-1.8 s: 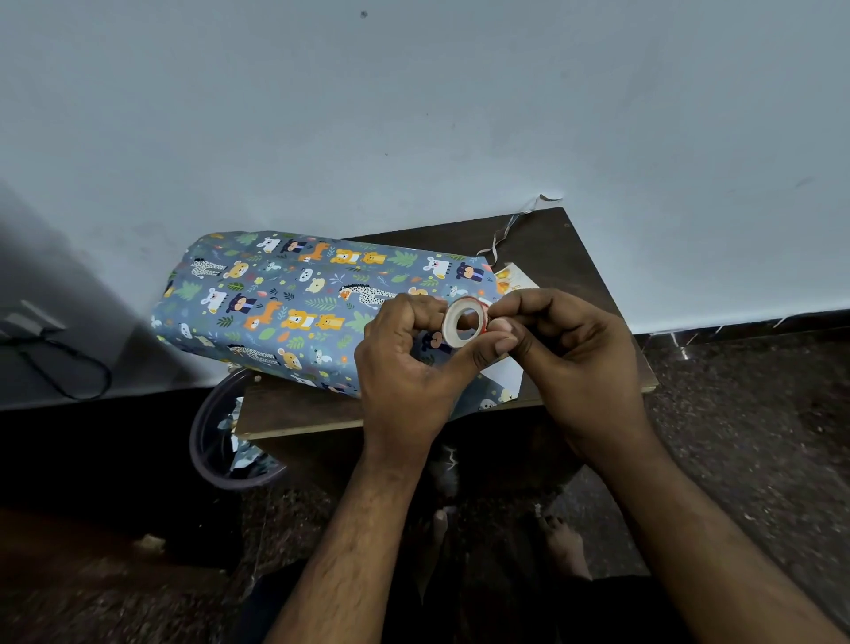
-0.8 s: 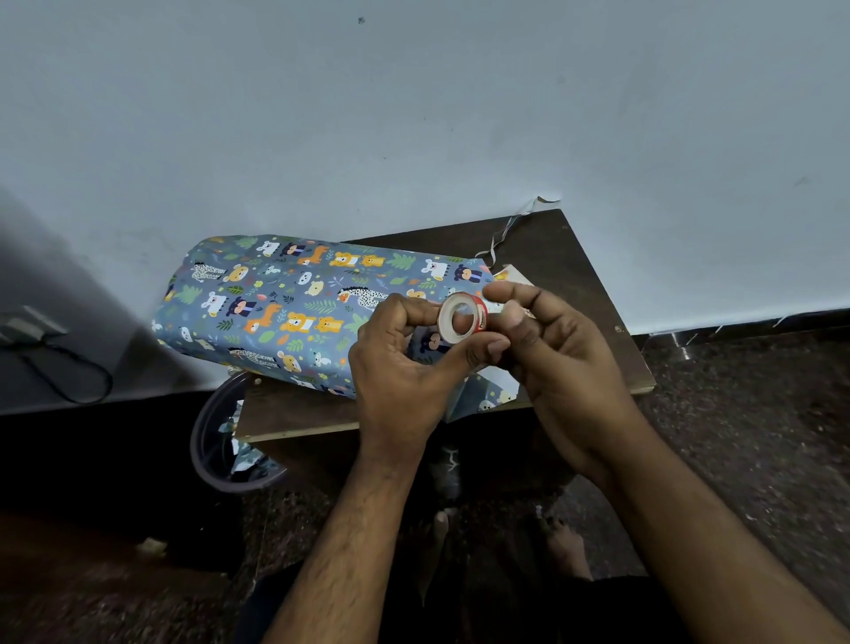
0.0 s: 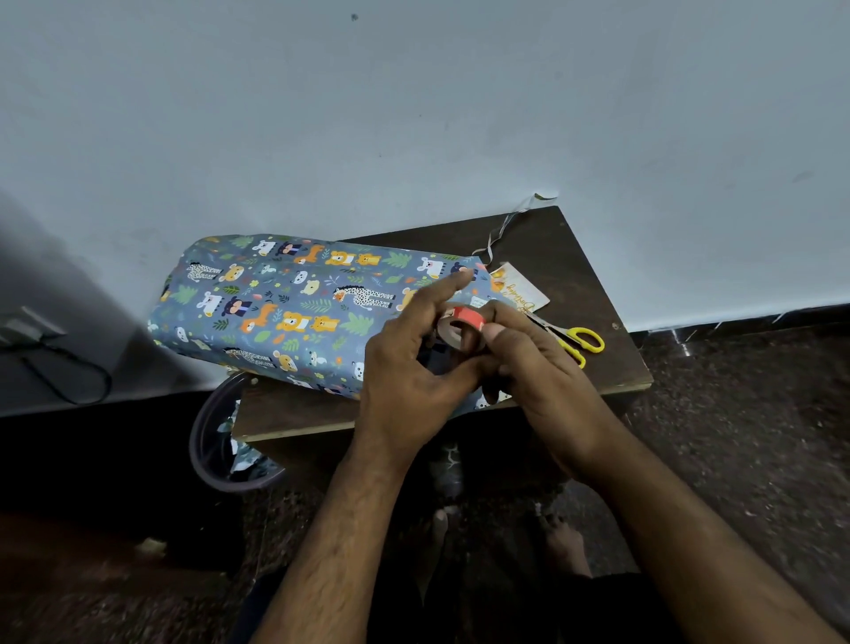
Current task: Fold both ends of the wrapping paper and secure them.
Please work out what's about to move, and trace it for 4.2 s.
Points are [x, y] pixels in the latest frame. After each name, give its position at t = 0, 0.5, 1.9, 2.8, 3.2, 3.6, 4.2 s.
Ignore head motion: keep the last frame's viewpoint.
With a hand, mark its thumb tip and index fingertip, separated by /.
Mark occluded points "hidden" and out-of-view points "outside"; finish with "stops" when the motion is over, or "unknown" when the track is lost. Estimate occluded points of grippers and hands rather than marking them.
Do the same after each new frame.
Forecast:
small tape roll with red core: [461, 328] [482, 327] [474, 324] [455, 314] [467, 310] [478, 315] [483, 324]
left hand: [501, 352]/[469, 279] [466, 316]/[484, 300] [456, 311]/[470, 302] [440, 306]/[448, 290] [459, 316]/[465, 293] [465, 324]/[471, 300] [468, 328]/[478, 307]
right hand: [486, 323]/[457, 343] [499, 323]/[467, 341] [488, 337]/[459, 351] [496, 306]/[484, 294] [495, 311]/[484, 315] [499, 306]/[493, 315] [503, 319]/[506, 333]

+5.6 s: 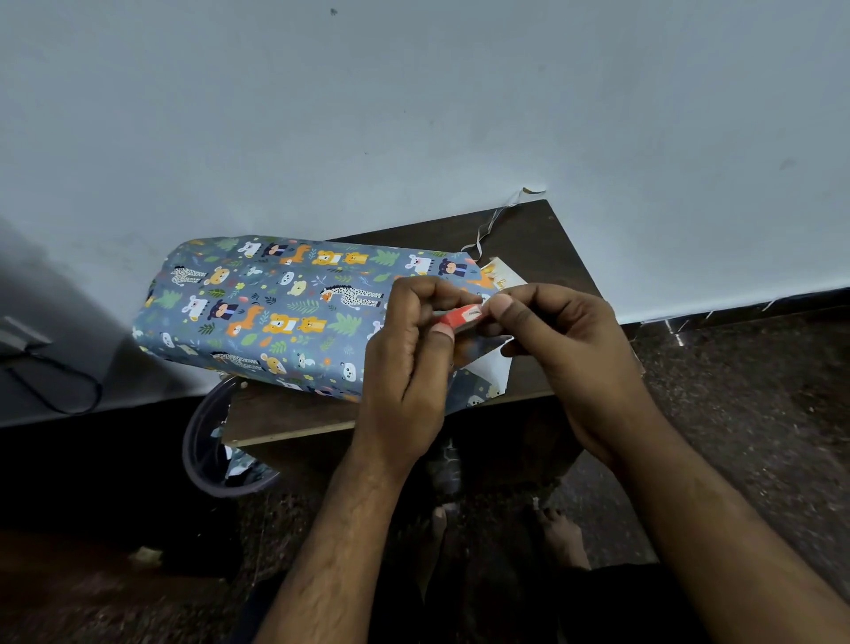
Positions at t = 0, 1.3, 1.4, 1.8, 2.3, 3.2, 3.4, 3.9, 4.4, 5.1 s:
small tape roll with red core: [458, 319] [492, 343] [509, 337] [512, 351] [507, 347] [429, 325] [424, 326] [429, 332] [428, 336] [459, 332]
yellow-handled scissors: [557, 335] [557, 335] [557, 335] [559, 347] [549, 358] [504, 334] [503, 344] [498, 361] [495, 365] [543, 339]
left hand: [438, 320]/[454, 300] [487, 316]/[524, 316] [503, 323]/[527, 312] [536, 354]/[533, 313] [524, 350]/[529, 310] [462, 323]/[450, 276] [456, 327]/[448, 278] [454, 338]/[457, 294] [451, 340]/[454, 294] [484, 338]/[476, 287]
right hand: [499, 301]/[484, 314] [561, 302]/[551, 311] [576, 325]/[569, 318] [548, 340]/[562, 338] [556, 360]/[566, 353] [516, 355]/[496, 318] [516, 360]/[494, 327] [517, 374]/[490, 347] [514, 377]/[494, 351] [564, 345]/[554, 344]

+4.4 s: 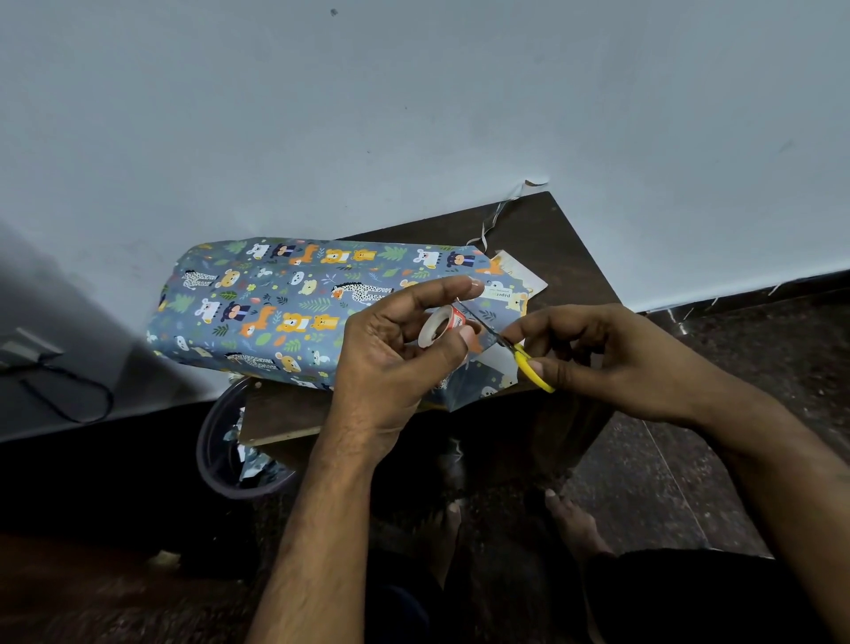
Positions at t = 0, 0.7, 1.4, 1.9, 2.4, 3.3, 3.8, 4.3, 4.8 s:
small tape roll with red core: [442, 327] [473, 321] [485, 328] [489, 331] [479, 335] hidden hidden hidden [484, 326]
yellow-handled scissors: [513, 349] [554, 327] hidden hidden hidden hidden hidden hidden hidden
left hand: [465, 330]/[465, 285] [498, 326]/[487, 276] [515, 342]/[497, 280] [511, 347]/[488, 273] [491, 351]/[491, 275] [494, 310]/[486, 255] [499, 297]/[487, 256] [492, 298]/[491, 259] [477, 294]/[507, 267]
right hand: [528, 364]/[506, 340] [574, 334]/[564, 333] [509, 305]/[496, 313] [514, 303]/[499, 312] [509, 337]/[495, 315] [498, 338]/[484, 316] [494, 328]/[476, 321] [489, 327]/[467, 316] [496, 312]/[471, 313]

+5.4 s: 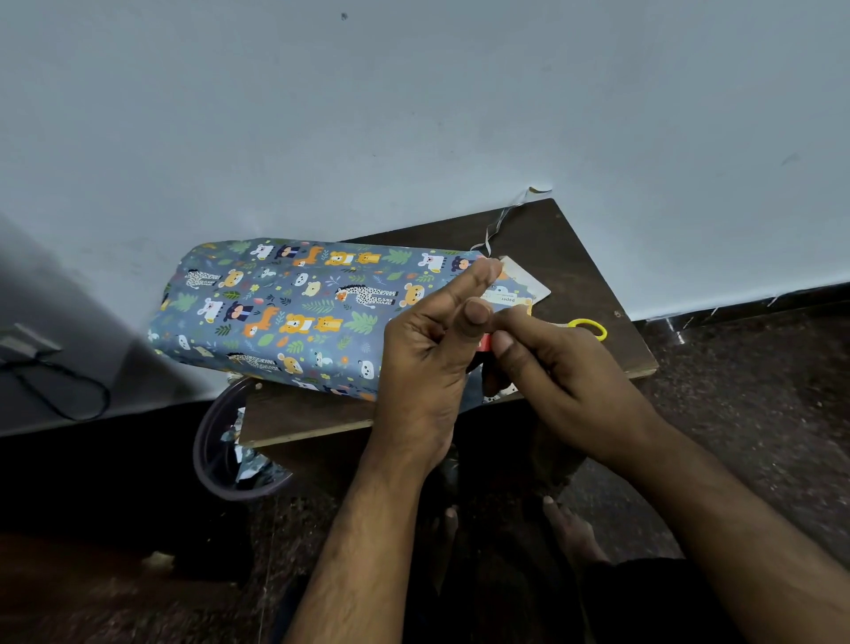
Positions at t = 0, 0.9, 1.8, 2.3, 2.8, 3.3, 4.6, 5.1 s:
small tape roll with red core: [483, 343] [476, 333] [461, 324] [485, 334] [468, 333] [463, 333] [459, 334] [468, 338]
left hand: [483, 297]/[487, 272] [465, 296]/[479, 262] [484, 306]/[465, 254] [472, 311]/[480, 256] [443, 284]/[460, 257] [437, 280]/[449, 252] [429, 274]/[451, 260] [435, 277]/[458, 260]
right hand: [495, 334]/[479, 355] [486, 332]/[478, 327] [489, 323]/[487, 325] [487, 333]/[474, 318] [470, 337]/[456, 358] [466, 352]/[465, 374] [461, 356]/[472, 382] [485, 369]/[466, 381]

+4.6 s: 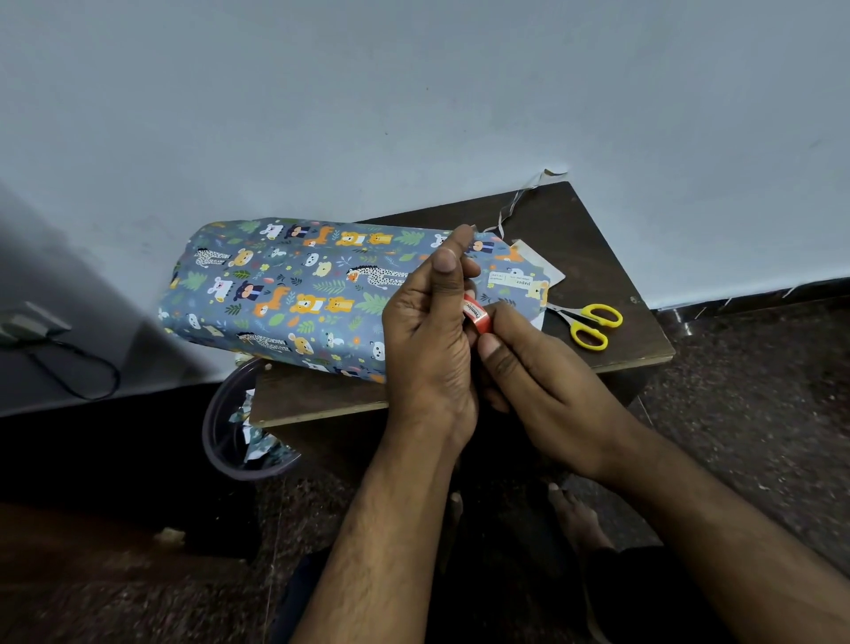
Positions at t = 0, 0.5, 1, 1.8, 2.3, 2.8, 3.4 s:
small tape roll with red core: [475, 315] [485, 319] [471, 316] [466, 313] [457, 313] [470, 310] [476, 318]
small piece of clear tape: [471, 228] [482, 228] [467, 230] [457, 227] [441, 223] [470, 225] [475, 221]
left hand: [446, 253]/[468, 239] [452, 256]/[475, 239] [443, 252]/[466, 239] [431, 254]/[452, 241] [409, 253]/[432, 236] [434, 261]/[461, 243] [469, 270]/[468, 232]
right hand: [478, 337]/[488, 364] [503, 351]/[482, 363] [483, 329]/[467, 358] [485, 315]/[453, 335] [488, 324]/[453, 316] [491, 317]/[486, 313] [491, 321]/[484, 335]

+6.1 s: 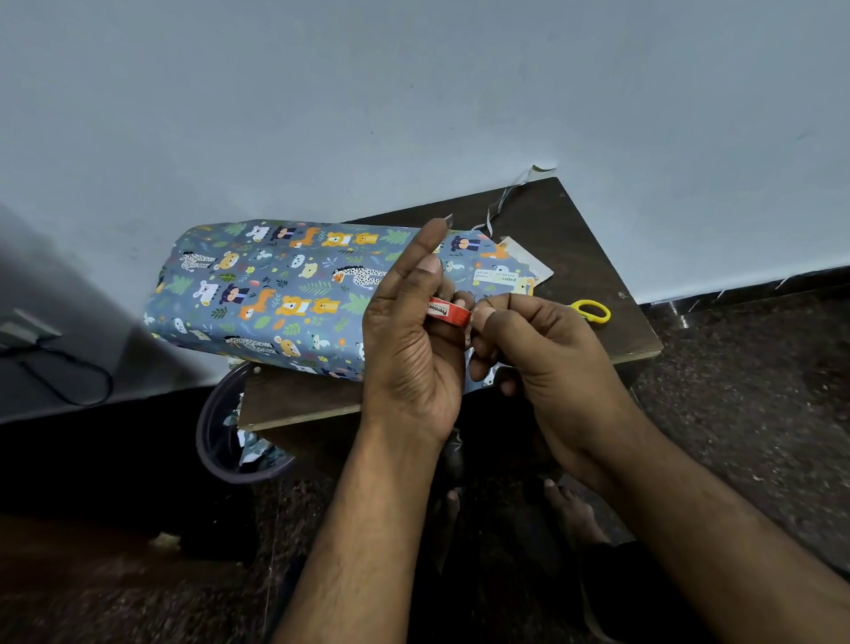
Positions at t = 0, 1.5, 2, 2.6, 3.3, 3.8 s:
small tape roll with red core: hidden [563, 250] [585, 294] hidden hidden [578, 277]
small piece of clear tape: hidden [464, 210] [580, 263] [550, 265] [547, 274] [529, 294]
right hand: [474, 314]/[473, 340] [548, 283]/[567, 267] [587, 308]/[585, 297] [578, 235]/[541, 285] [555, 264]/[537, 282] [533, 285]/[531, 316]

